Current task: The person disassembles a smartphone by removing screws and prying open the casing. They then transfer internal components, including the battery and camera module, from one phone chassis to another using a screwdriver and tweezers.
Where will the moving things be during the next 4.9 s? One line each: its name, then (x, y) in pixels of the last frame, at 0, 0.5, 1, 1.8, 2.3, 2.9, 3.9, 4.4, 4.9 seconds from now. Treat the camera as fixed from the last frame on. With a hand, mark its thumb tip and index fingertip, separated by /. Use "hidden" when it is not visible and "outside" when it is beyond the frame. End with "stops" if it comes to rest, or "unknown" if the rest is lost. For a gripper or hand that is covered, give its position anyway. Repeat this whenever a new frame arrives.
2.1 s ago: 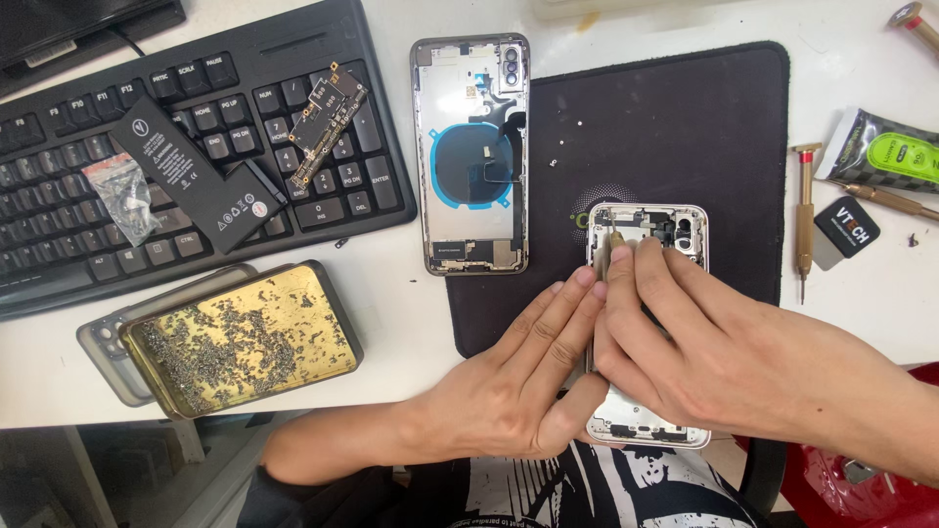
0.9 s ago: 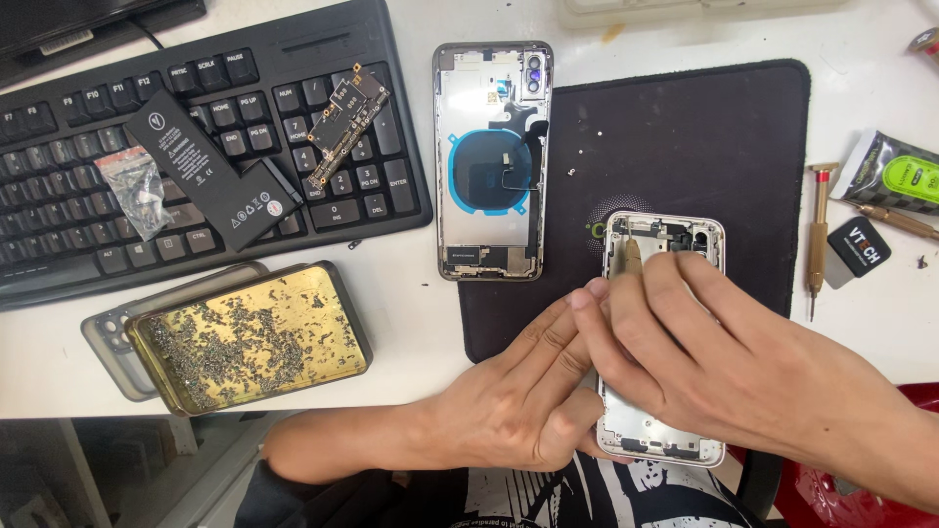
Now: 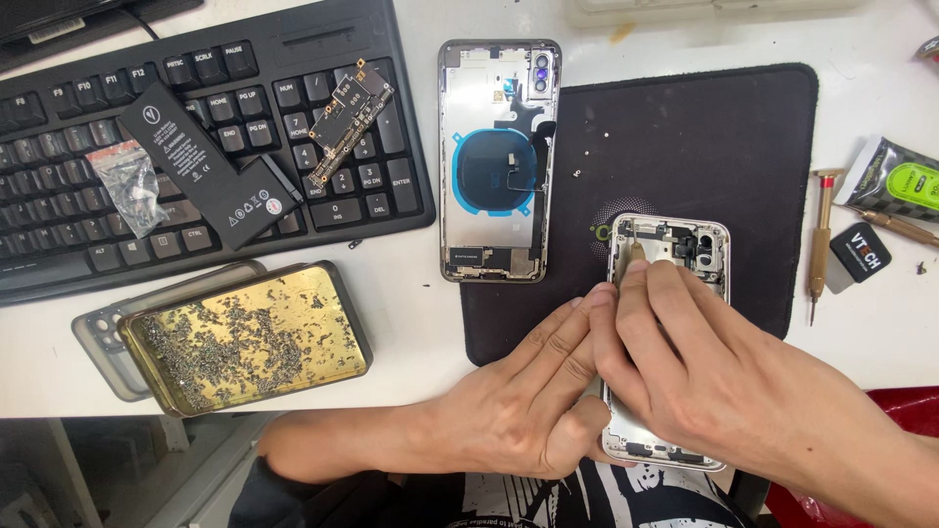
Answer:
white phone chassis: (666, 342) (663, 341) (664, 339) (654, 338) (693, 348) (793, 297) (792, 328) (796, 322) (777, 314)
left hand: (629, 424)/(563, 402) (590, 392)/(560, 398) (611, 403)/(557, 395) (593, 392)/(551, 398) (692, 432)/(640, 306) (771, 366)/(782, 160) (735, 385)/(936, 232) (748, 379)/(925, 229) (728, 373)/(888, 223)
right hand: (662, 345)/(626, 278) (647, 348)/(615, 277) (656, 349)/(611, 283) (657, 337)/(621, 272) (704, 275)/(675, 205) (739, 251)/(756, 163) (733, 250)/(748, 205) (739, 246)/(751, 203) (745, 252)/(758, 210)

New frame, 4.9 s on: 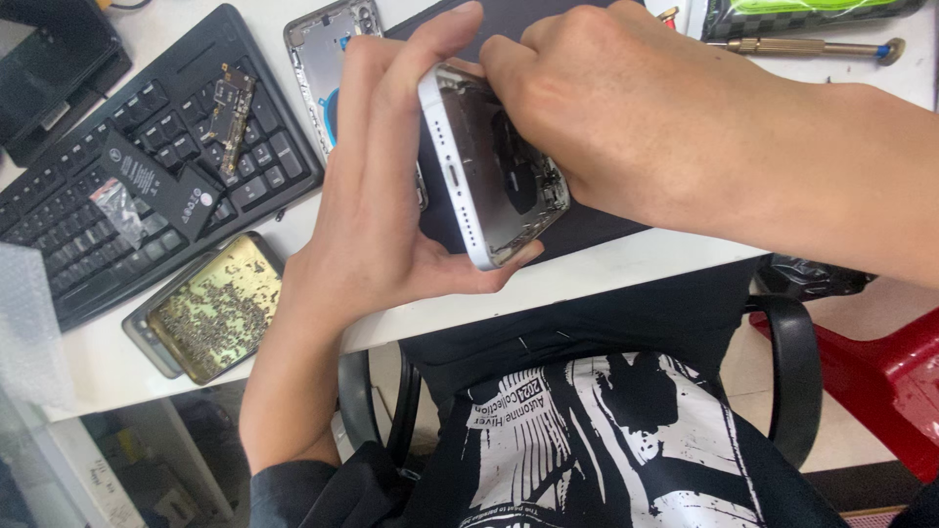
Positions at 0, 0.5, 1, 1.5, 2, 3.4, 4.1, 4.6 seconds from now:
white phone chassis: (491, 164) (487, 166) (487, 165) (488, 171) (483, 173) (478, 166) (469, 169) (479, 169)
right hand: (578, 133)/(549, 87) (582, 122)/(535, 64) (588, 119)/(558, 72) (578, 128)/(551, 80) (590, 112)/(582, 76) (543, 107)/(508, 36) (543, 113)/(495, 45) (556, 112)/(496, 46)

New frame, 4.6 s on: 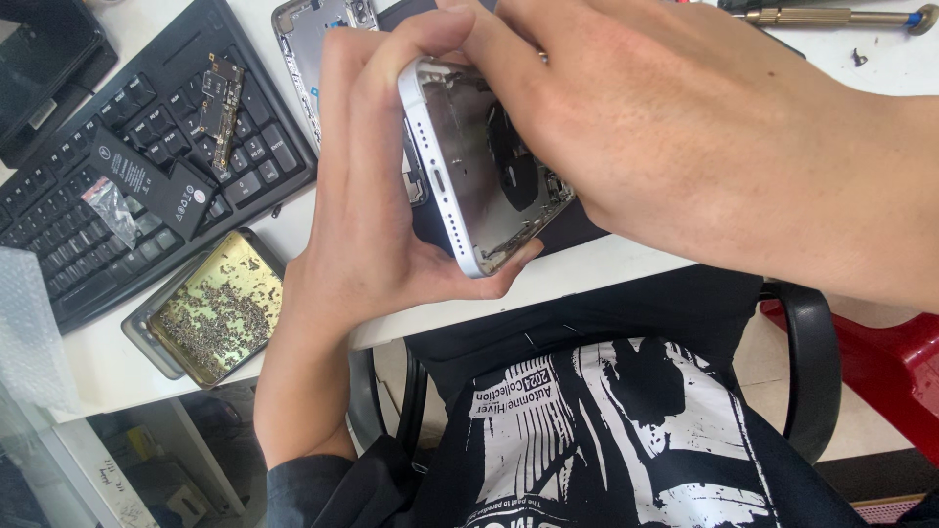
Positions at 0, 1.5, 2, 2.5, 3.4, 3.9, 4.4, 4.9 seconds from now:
white phone chassis: (481, 166) (551, 185) (551, 185) (551, 185) (570, 203) (597, 213) (575, 226) (575, 217)
brass screwdriver with black band: hidden (703, 241) (549, 290) (743, 184) (830, 106) (803, 114) (735, 103) (615, 96)
left hand: (545, 238)/(438, 43) (603, 315)/(559, 282) (467, 381)/(412, 354) (320, 492)/(308, 498) (581, 290)/(488, 205) (637, 289)/(533, 203) (565, 369)/(530, 202) (577, 327)/(526, 189)
right hand: (566, 98)/(496, 26) (695, 254)/(687, 134) (545, 298)/(512, 217) (727, 208)/(730, 118) (792, 117)/(906, 6) (770, 115)/outside (719, 112)/outside (607, 133)/(587, 17)

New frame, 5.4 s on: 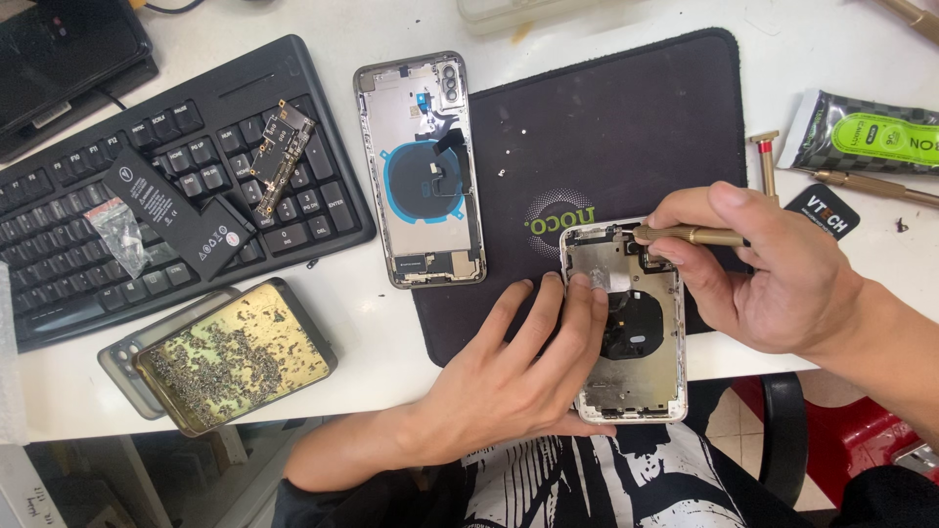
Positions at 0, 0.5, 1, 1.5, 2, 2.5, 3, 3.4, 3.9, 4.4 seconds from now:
white phone chassis: (625, 320) (627, 317) (630, 320) (628, 324) (634, 327) (631, 327) (637, 355) stops
brass screwdriver with black band: (700, 235) (694, 238) (688, 242) (682, 246) (697, 194) (713, 136) (653, 285) (651, 300) (644, 298) (636, 293)
left hand: (620, 432)/(594, 291) (621, 431)/(590, 291) (618, 441)/(585, 301) (613, 444)/(585, 301) (617, 451)/(587, 300) (616, 453)/(588, 300) outside/(571, 318) (626, 526)/(573, 322) outside/(574, 324) outside/(575, 324)
right hand: (669, 250)/(709, 183) (650, 271)/(692, 247) (656, 278)/(589, 227) (687, 275)/(637, 199) (688, 149)/(616, 107) (734, 145)/(679, 108) (686, 334)/(674, 321) (667, 381)/(653, 335) (664, 370)/(652, 332) (669, 362)/(641, 327)

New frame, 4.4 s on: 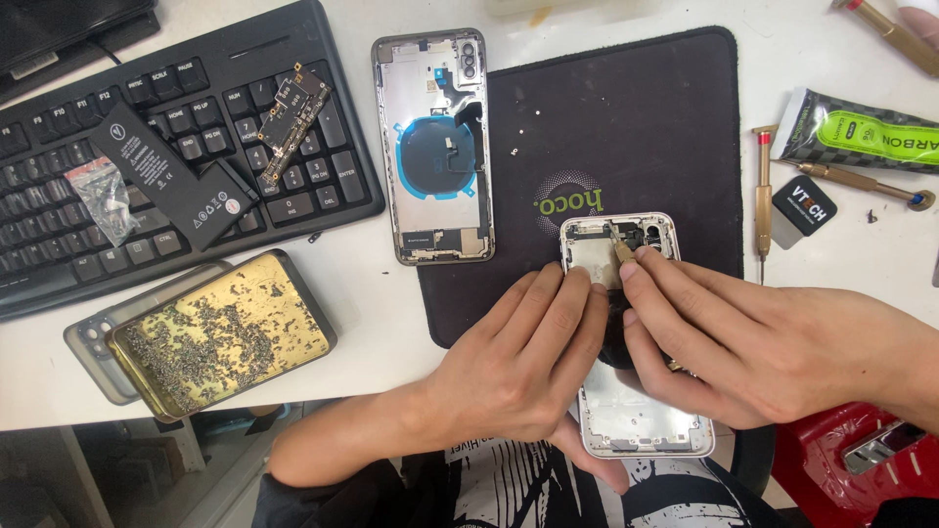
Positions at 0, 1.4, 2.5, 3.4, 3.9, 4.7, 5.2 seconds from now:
white phone chassis: (635, 333) (626, 334) (623, 339) (614, 324) stops
brass screwdriver with black band: (637, 276) (616, 252) (623, 258) (809, 180) (721, 118) (722, 121) (663, 288)
left hand: (621, 499)/(583, 301) (617, 483)/(566, 296) (613, 494)/(563, 302) (587, 430)/(582, 297) (594, 436)/(585, 303) (593, 441)/(586, 301) (597, 431)/(585, 301)
right hand: (666, 341)/(642, 307) (645, 355)/(622, 285) (671, 340)/(617, 285) (797, 189)/(814, 156) (706, 128)/(658, 85) (712, 144)/(674, 80) (629, 279)/(633, 243)

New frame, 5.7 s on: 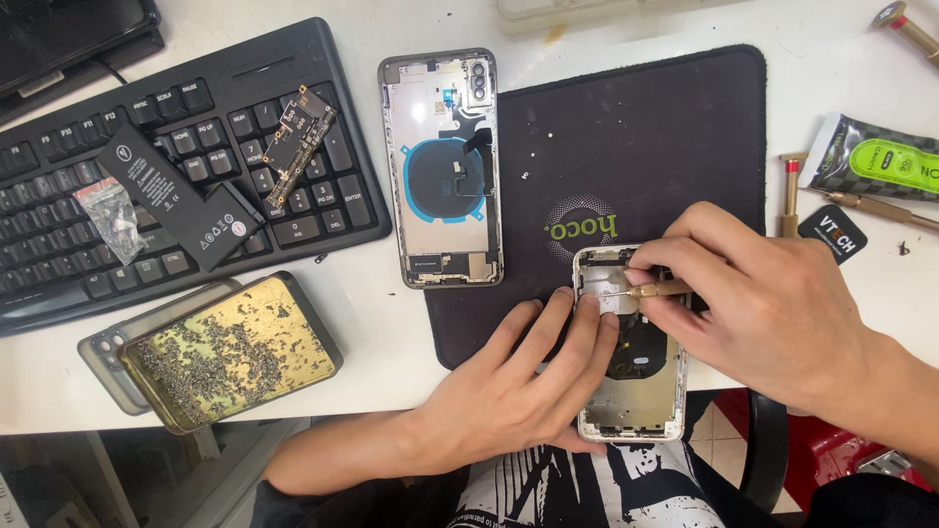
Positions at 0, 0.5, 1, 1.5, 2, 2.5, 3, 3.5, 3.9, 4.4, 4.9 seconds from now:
white phone chassis: (631, 343) (629, 345) (624, 345) (622, 345) (617, 344) (662, 341) (652, 348) (657, 352) (657, 349) (662, 351) (649, 354)
brass screwdriver with black band: (671, 289) (661, 295) (639, 278) (628, 280) (622, 291) (748, 275) (712, 305) (714, 306) (712, 302) (715, 301) (723, 300)
left hand: (610, 449)/(602, 316) (614, 451)/(602, 318) (614, 447)/(598, 320) (618, 447)/(596, 321) (617, 447)/(591, 318) (605, 323)/(636, 270) (608, 297)/(603, 295) (641, 296)/(675, 264) (664, 286)/(676, 272) (659, 292)/(662, 268) (621, 383)/(624, 338)
right hand: (644, 300)/(651, 261) (638, 294)/(650, 265) (641, 301)/(660, 262) (643, 295)/(655, 255) (644, 294)/(647, 260) (704, 281)/(707, 244) (687, 308)/(692, 270) (690, 309)/(696, 271) (687, 310)/(694, 270) (684, 305)/(689, 267) (695, 302)/(700, 261)

